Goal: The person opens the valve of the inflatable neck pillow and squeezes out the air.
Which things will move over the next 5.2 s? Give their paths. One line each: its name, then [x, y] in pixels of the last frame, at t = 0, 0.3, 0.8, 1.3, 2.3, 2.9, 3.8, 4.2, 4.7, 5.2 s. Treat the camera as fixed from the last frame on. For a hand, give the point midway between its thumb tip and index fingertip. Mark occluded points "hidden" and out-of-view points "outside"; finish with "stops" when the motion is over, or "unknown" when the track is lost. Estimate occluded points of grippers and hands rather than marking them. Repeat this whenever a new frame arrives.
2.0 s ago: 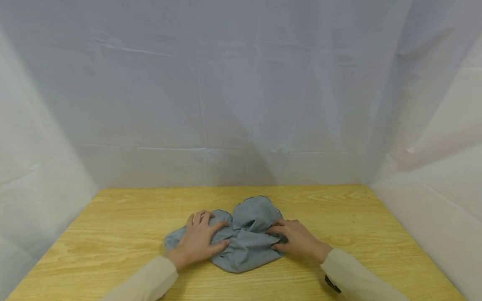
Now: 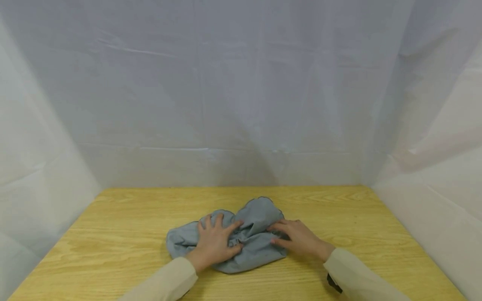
left hand: [237, 229] [236, 230] [236, 231] [237, 230] [242, 230] [241, 231] [238, 229] [226, 225] [224, 226] [209, 225]

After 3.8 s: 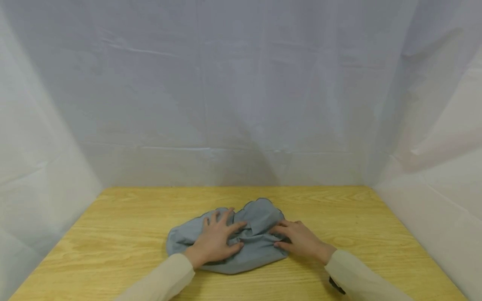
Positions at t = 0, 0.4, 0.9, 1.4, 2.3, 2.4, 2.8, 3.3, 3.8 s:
left hand: [239, 229] [227, 225] [225, 226] [210, 225] [218, 229] [218, 229] [220, 230] [222, 230] [228, 236]

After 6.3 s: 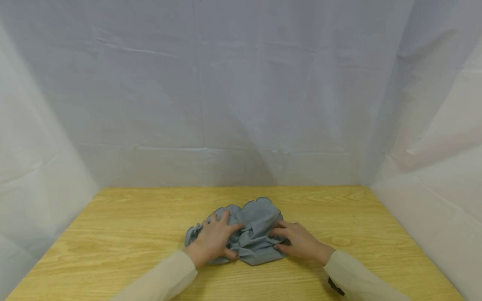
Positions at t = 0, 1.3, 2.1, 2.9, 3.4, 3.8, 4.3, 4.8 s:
left hand: [236, 237] [237, 236] [243, 240] [241, 239] [246, 240] [247, 238] [247, 235] [249, 233]

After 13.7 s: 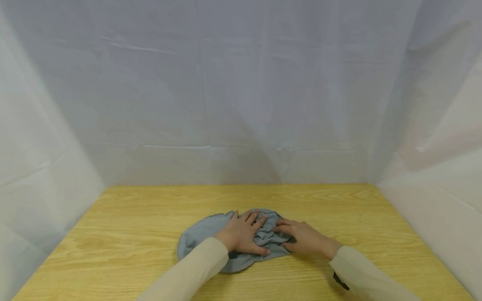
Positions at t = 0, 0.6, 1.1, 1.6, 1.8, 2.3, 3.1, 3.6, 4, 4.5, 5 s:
left hand: [261, 230] [258, 232] [247, 237] [246, 237] [246, 236] [231, 237] [226, 236] [221, 242] [220, 245] [224, 241] [242, 236]

